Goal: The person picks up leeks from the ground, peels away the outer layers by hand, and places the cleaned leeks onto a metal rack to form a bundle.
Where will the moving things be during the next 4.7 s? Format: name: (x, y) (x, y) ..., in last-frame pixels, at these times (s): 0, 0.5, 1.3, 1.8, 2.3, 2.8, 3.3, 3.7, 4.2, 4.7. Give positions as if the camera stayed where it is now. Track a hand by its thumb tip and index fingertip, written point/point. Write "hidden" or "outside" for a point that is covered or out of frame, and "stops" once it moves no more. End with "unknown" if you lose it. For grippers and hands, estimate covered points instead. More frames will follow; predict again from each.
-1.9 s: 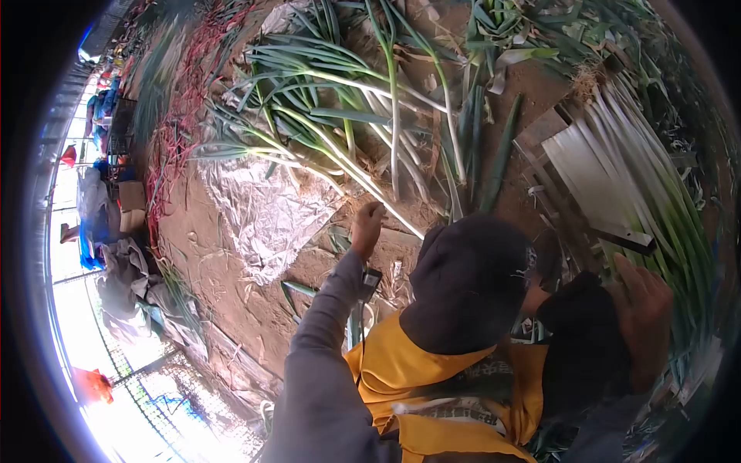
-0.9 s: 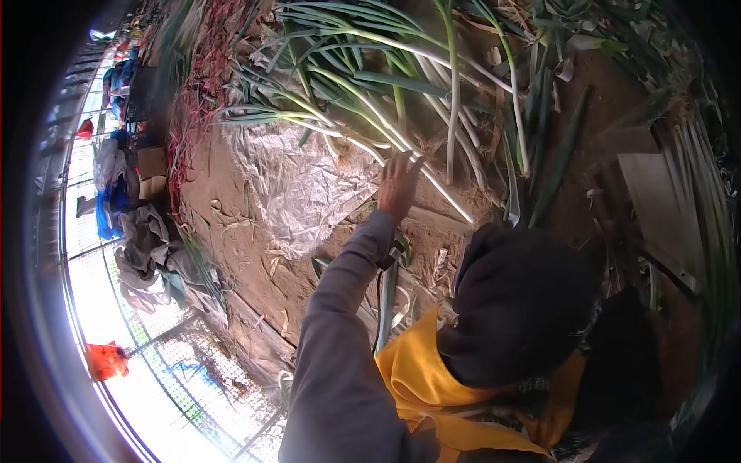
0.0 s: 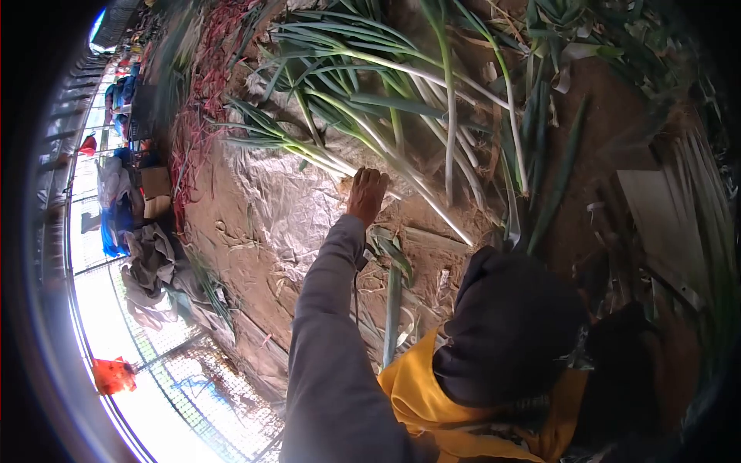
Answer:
pair of leeks: (310, 152) (370, 167) hidden hidden hidden hidden hidden (739, 252) (736, 245) (728, 238)
left hand: (380, 187)/(385, 178) (485, 161)/(459, 96) unknown
right hand: (653, 345)/(664, 303) (651, 355)/(666, 317) outside/(639, 409) unknown

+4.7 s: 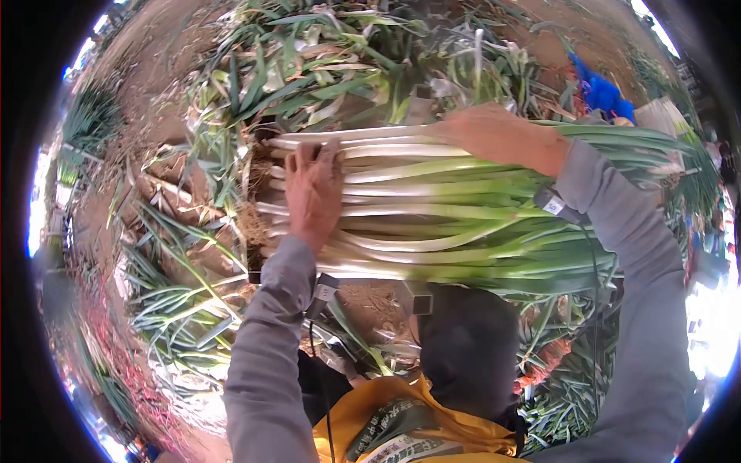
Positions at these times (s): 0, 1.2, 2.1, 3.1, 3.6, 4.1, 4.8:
pair of leeks: (440, 141) (453, 138) (439, 143) (446, 121) stops
slender leek with forked leaves: (197, 272) (197, 272) (197, 272) (197, 272) (197, 272) (197, 272) (215, 262)
left hand: (340, 159)/(338, 140) (340, 161)/(335, 147) (337, 168)/(341, 148) (339, 165)/(333, 148) (194, 296)/(192, 278) (274, 332)/(275, 326) (228, 313)/(235, 302)
right hand: (454, 140)/(434, 130) (494, 159)/(483, 145) (498, 163)/(493, 155) (519, 180)/(518, 146) (527, 238)/(516, 204) (365, 417)/(328, 413) (374, 398)/(335, 383)

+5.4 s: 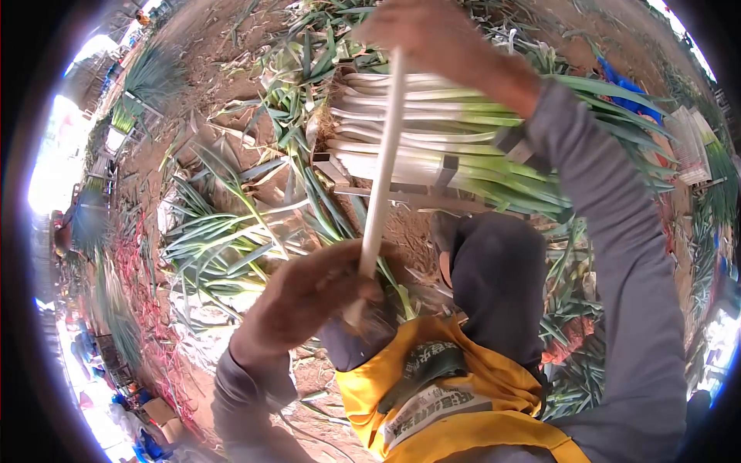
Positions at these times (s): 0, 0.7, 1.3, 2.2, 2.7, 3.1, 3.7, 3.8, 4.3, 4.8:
slender leek with forked leaves: (396, 93) (496, 123) (469, 110) (464, 108) (460, 108) hidden hidden hidden hidden hidden
long leek with pale green stem: (257, 216) (257, 216) (257, 216) (257, 216) (257, 216) (257, 216) (257, 216) (257, 216) (270, 241) (218, 248)
left hand: (367, 282)/(374, 251) (363, 126)/(373, 118) (397, 130)/(399, 121) (393, 127)/(393, 114) (398, 123)/(395, 123) (392, 125)/(391, 115) (264, 266)/(265, 264) (280, 270)/(280, 269) (289, 254)/(291, 255) (239, 268)/(249, 253)
right hand: (385, 48)/(356, 33) (533, 141)/(523, 122) (478, 118)/(472, 116) (467, 115)/(467, 110) (429, 93)/(427, 95) (511, 3)/outside (445, 208)/(415, 194) (407, 224)/(369, 212) (368, 235)/(341, 217) (271, 222)/(234, 213)

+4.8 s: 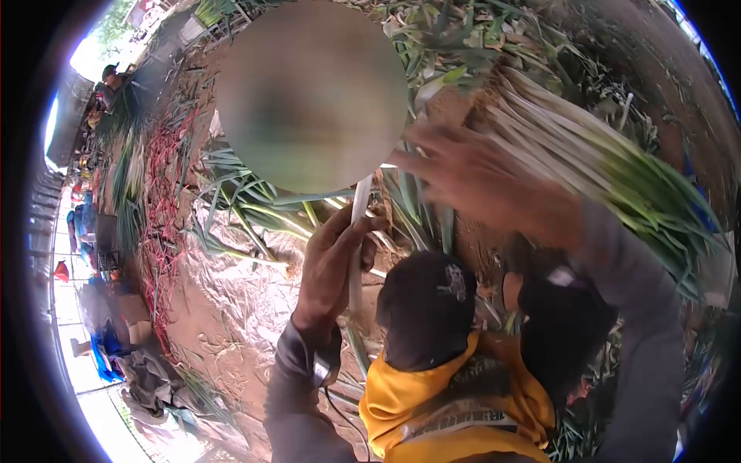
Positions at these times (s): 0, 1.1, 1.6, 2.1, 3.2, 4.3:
long leek with pale green stem: (362, 191) (648, 154) (629, 143) (627, 135) (618, 129) (601, 129)
left hand: (358, 221)/(370, 207) (534, 125)/(552, 115) (531, 96)/(545, 92) (537, 86)/(550, 83) (543, 103)/(552, 98) (563, 107)/(560, 109)
right hand: (426, 185)/(391, 154) (703, 187)/(694, 161) (647, 186)/(646, 166) (660, 168)/(652, 149) (662, 180)/(652, 158) (628, 155)/(627, 148)

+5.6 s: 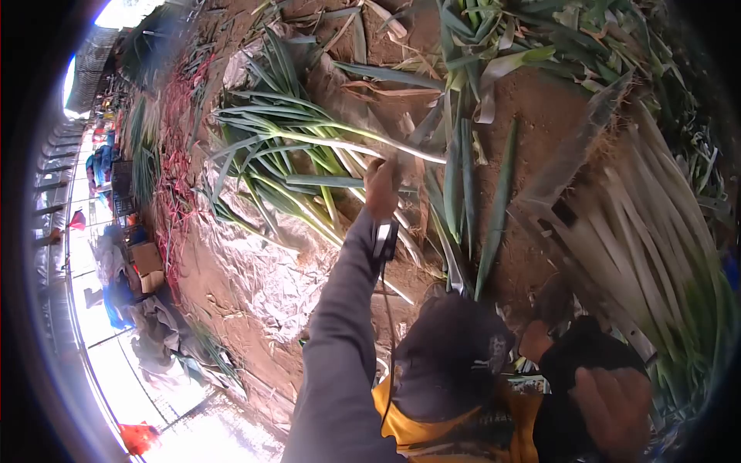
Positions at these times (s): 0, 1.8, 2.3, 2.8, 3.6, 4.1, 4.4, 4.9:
thin leek: (318, 140) (227, 153) (418, 112) (372, 81) (367, 129) stops
long leek with curved root end: hidden hidden hidden (700, 380) (604, 262) (718, 345) (734, 284) (738, 246)
left hand: (393, 157)/(394, 161) outside/(434, 462) (511, 449)/(559, 441) outside/(489, 457) outside unknown
right hand: (582, 390)/(583, 366) outside outside unknown

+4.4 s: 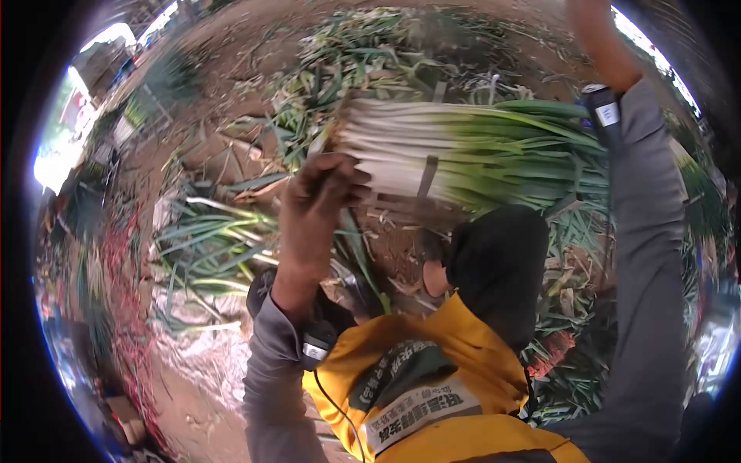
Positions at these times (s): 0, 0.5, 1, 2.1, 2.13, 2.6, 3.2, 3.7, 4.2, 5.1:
thin leek: (255, 216) (255, 216) (255, 216) (255, 216) (255, 216) (255, 216) (255, 216) (255, 216) (255, 216) (271, 230)
long leek with curved root end: (439, 88) (496, 86) (457, 115) (454, 120) (454, 122) (473, 122) (461, 115) (461, 115) hidden hidden
left hand: (347, 166)/(355, 162) (405, 111)/(401, 101) (405, 109)/(404, 101) (395, 106)/(386, 97) (395, 107)/(386, 98) (395, 107)/(387, 96) (389, 113)/(388, 110) (295, 150)/(298, 144) (275, 226)/(276, 230) (285, 244)/(274, 248)
right hand: outside (530, 80)/(524, 76) (477, 101)/(476, 96) (475, 102)/(469, 96) (474, 102)/(468, 96) (507, 106)/(499, 95) (516, 116)/(507, 105) (461, 137)/(449, 124) (385, 193)/(366, 173) (388, 197)/(375, 177)

